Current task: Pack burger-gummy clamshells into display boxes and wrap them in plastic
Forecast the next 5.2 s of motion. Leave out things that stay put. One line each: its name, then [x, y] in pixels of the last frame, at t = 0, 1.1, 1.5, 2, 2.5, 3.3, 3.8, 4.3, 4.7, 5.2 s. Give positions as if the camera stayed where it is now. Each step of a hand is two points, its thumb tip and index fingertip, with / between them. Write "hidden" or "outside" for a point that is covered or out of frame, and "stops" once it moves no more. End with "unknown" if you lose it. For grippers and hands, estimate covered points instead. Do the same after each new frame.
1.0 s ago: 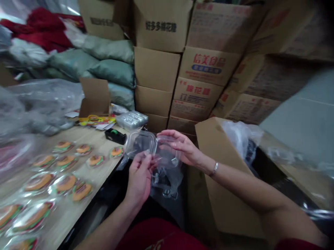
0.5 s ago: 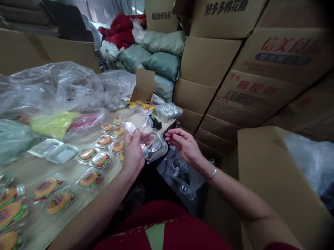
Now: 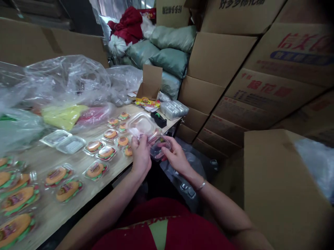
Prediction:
clear plastic clamshell: [150, 136] [153, 177] [152, 183] [150, 185] [153, 182] [144, 190] [147, 199] [131, 181] [113, 197] [104, 223]
right hand: [164, 147]/[163, 137] [159, 160]/[152, 157] [157, 166]/[150, 164] [154, 170]/[150, 166] [158, 179]/[150, 163] [204, 151]/[212, 135] unknown

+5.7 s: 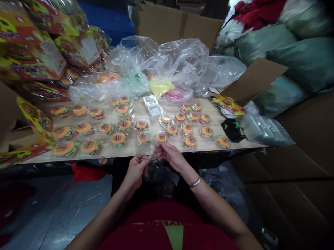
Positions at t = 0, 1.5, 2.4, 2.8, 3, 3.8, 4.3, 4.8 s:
clear plastic clamshell: [153, 161] [89, 207] [84, 208] [112, 181] [103, 191] [132, 176] [128, 174] [133, 177]
small colorful burger sticker: [158, 148] [101, 166] [104, 153] [132, 148] [137, 153] [146, 144] [138, 152] [139, 160]
left hand: [153, 157]/[147, 159] [80, 196]/[79, 188] [87, 194]/[90, 164] [84, 187]/[86, 179] [89, 178]/[89, 169] [128, 173]/[130, 167] [130, 160]/[133, 154] [137, 162]/[137, 164]
right hand: [161, 145]/[157, 148] [101, 163]/[106, 165] [99, 171]/[106, 155] [131, 158]/[136, 151] [133, 166]/[140, 154] [142, 155]/[149, 145] [142, 163]/[142, 155] [141, 159]/[140, 147]

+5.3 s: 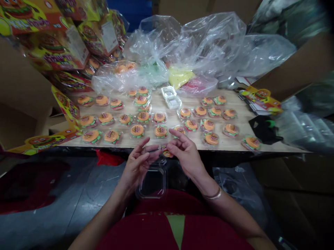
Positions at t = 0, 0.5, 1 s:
clear plastic clamshell: [152, 172] [153, 163] [152, 162]
small colorful burger sticker: [168, 153] [150, 146] [147, 145]
left hand: [150, 152]/[148, 139] [144, 143]/[142, 134] [141, 141]/[139, 133]
right hand: [168, 144]/[169, 133] [153, 141]/[154, 132] [151, 139]/[151, 130]

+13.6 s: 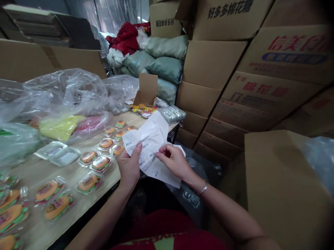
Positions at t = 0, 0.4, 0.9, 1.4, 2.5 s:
clear plastic clamshell: hidden hidden hidden [162, 177] [129, 184]
white sheet of barcode labels: [153, 149] [155, 154] [182, 171] outside hidden
small white barcode label: hidden hidden [206, 123] hidden [127, 164]
left hand: [141, 144]/[140, 141] [140, 147]/[138, 147] [158, 151]/[159, 151] [160, 159]/[161, 151] [127, 166]/[127, 171]
right hand: [155, 154]/[158, 155] [150, 167]/[151, 171] [190, 141]/[206, 121] unknown

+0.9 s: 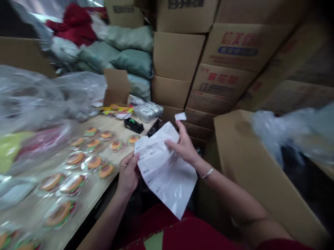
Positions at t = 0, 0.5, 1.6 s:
clear plastic clamshell: hidden [149, 178] [112, 199]
white sheet of barcode labels: [166, 167] outside hidden
small white barcode label: [181, 116] outside [105, 178]
left hand: [139, 154]/[140, 153] [143, 161]/[143, 153] [105, 181]/[106, 185]
right hand: [169, 136]/[180, 115] outside [116, 173]/[118, 166]

